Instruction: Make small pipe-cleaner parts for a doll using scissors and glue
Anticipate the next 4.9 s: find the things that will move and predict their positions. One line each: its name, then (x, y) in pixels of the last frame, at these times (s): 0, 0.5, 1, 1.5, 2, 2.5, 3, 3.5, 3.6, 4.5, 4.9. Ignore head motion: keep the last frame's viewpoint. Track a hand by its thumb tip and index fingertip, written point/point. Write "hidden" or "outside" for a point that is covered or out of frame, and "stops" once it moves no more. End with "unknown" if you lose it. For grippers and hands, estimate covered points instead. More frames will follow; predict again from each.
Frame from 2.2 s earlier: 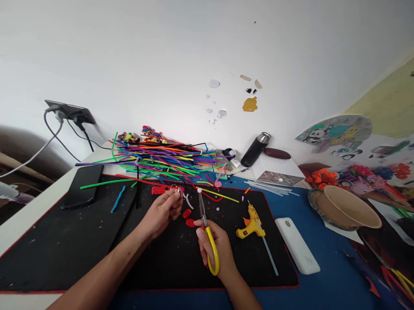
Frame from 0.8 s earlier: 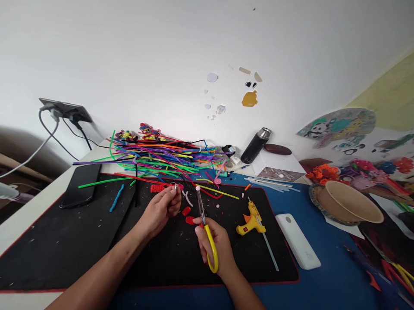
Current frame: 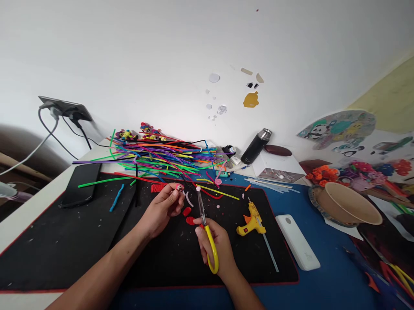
red and yellow handled scissors: (206, 226) (206, 226) (206, 227) (206, 227) (202, 228) (194, 228) (190, 228) (191, 229) (191, 230) (192, 232) (193, 234)
tiny pink pipe-cleaner coil: (198, 189) (198, 188) (198, 189) (198, 189) (191, 190) (180, 191) (178, 189) (178, 191) stops
left hand: (182, 190)/(182, 191) (178, 185)/(176, 202) (178, 189)/(176, 204) (177, 185)/(178, 204) (178, 188)/(176, 205) stops
right hand: (197, 226)/(192, 224) (197, 226)/(192, 225) (198, 226)/(192, 225) (197, 226)/(193, 224) (193, 229)/(188, 229) (182, 230)/(180, 230) (177, 230)/(178, 228) (178, 230)/(177, 230) (181, 232)/(177, 232) (194, 227)/(177, 235) (199, 226)/(175, 237)

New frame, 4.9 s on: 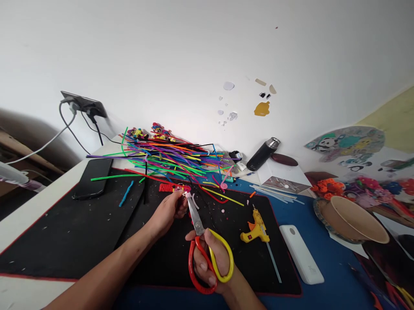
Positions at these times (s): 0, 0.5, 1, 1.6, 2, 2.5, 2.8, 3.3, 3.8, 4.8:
right hand: (207, 229)/(182, 237) (207, 226)/(182, 238) (207, 225)/(182, 236) (206, 227)/(184, 237) (206, 227)/(182, 238) (206, 225)/(183, 232) (205, 226)/(183, 232) (202, 226)/(182, 232) (191, 231)/(181, 230) (206, 223)/(181, 236)

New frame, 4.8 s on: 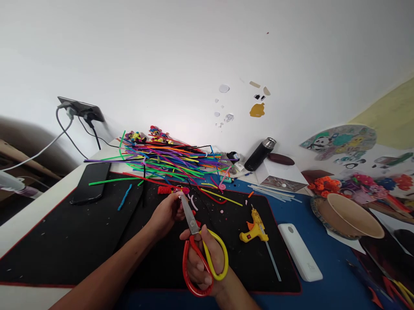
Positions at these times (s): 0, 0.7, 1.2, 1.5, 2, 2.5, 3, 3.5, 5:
red and yellow handled scissors: (195, 234) (197, 235) (208, 233) (208, 240) (207, 246) (197, 246) (197, 246) (200, 250) (163, 223)
small pink pipe-cleaner doll part: (179, 196) (180, 196) (181, 189) (185, 200) (188, 208) stops
tiny pink pipe-cleaner coil: (181, 194) (185, 195) (197, 195) (196, 199) (196, 205) (187, 208) (188, 206) (186, 210) (199, 181)
left hand: (185, 193)/(179, 209) (186, 192)/(180, 209) (184, 191)/(187, 189) (183, 199)/(190, 196) (188, 197)/(190, 186) (190, 206)/(190, 204) (190, 209)/(190, 203) (190, 214)/(194, 205) (202, 178)/(199, 179)
right hand: (205, 223)/(180, 238) (203, 230)/(179, 240) (214, 228)/(192, 236) (214, 233)/(191, 242) (211, 240)/(192, 248) (198, 243)/(183, 249) (194, 251)/(183, 250) (196, 256)/(184, 258) (165, 226)/(169, 226)

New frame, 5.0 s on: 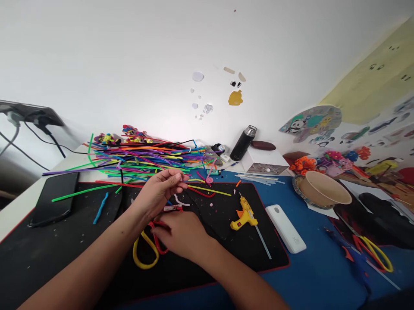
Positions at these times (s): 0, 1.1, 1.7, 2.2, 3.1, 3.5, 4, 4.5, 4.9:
tiny pink pipe-cleaner coil: (181, 178) (190, 192) (192, 194) stops
left hand: (184, 174)/(182, 176) (192, 192)/(187, 188) (196, 197)/(190, 194) (192, 193)/(188, 191) (192, 195)/(189, 194) (193, 195)/(188, 194) (195, 196)/(189, 195) stops
right hand: (150, 231)/(155, 230) (192, 193)/(189, 197) (192, 195)/(192, 197) (194, 193)/(192, 197) (193, 195)/(192, 196) (193, 194)/(190, 195) (193, 195)/(191, 195) (194, 195)/(194, 197) (194, 195)/(195, 199)

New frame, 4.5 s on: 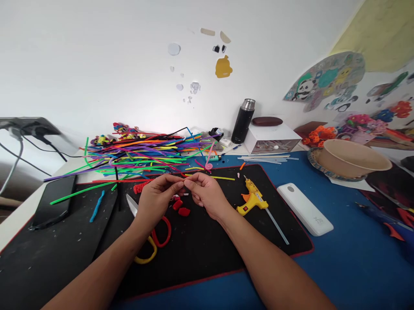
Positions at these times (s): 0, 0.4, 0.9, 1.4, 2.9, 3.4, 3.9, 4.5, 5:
tiny pink pipe-cleaner coil: (184, 181) (184, 181) (184, 180) (185, 181) (213, 160) (213, 162) (209, 164) stops
left hand: (186, 183)/(184, 184) (186, 183)/(183, 185) (183, 180)/(181, 180) (187, 182)/(186, 180) (207, 191)/(206, 188) (208, 189)/(211, 192) (208, 188)/(209, 190) (209, 192)/(210, 191) (206, 187)/(207, 188)
right hand: (184, 180)/(188, 183) (184, 180)/(189, 185) (186, 177)/(188, 183) (185, 179)/(190, 182) (214, 157)/(213, 164) (214, 157)/(212, 164) (210, 159)/(209, 167) stops

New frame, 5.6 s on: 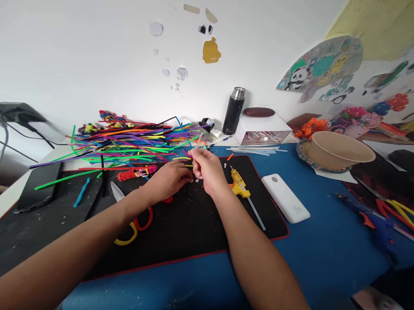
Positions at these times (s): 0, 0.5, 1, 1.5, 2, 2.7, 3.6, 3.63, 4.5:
tiny pink pipe-cleaner coil: (190, 152) (187, 154) (180, 159) (168, 166) (166, 169) (167, 172) (164, 169) (164, 170) (166, 167)
tiny pink pipe-cleaner coil: (192, 181) (178, 171) (163, 161) (160, 167) (159, 169) (160, 173) (155, 169) (155, 170) (158, 166)
left hand: (192, 179)/(193, 181) (192, 181)/(192, 181) (165, 163)/(166, 162) (164, 168)/(168, 166) (165, 170)/(168, 170) (167, 174)/(168, 173) (163, 168)/(163, 170) (164, 169)/(163, 171) (162, 165)/(165, 170)
right hand: (190, 148)/(191, 156) (188, 150)/(190, 158) (180, 156)/(184, 163) (166, 165)/(171, 172) (164, 166)/(172, 173) (163, 169)/(171, 176) (162, 168)/(166, 170) (162, 168)/(166, 170) (165, 164)/(169, 169)

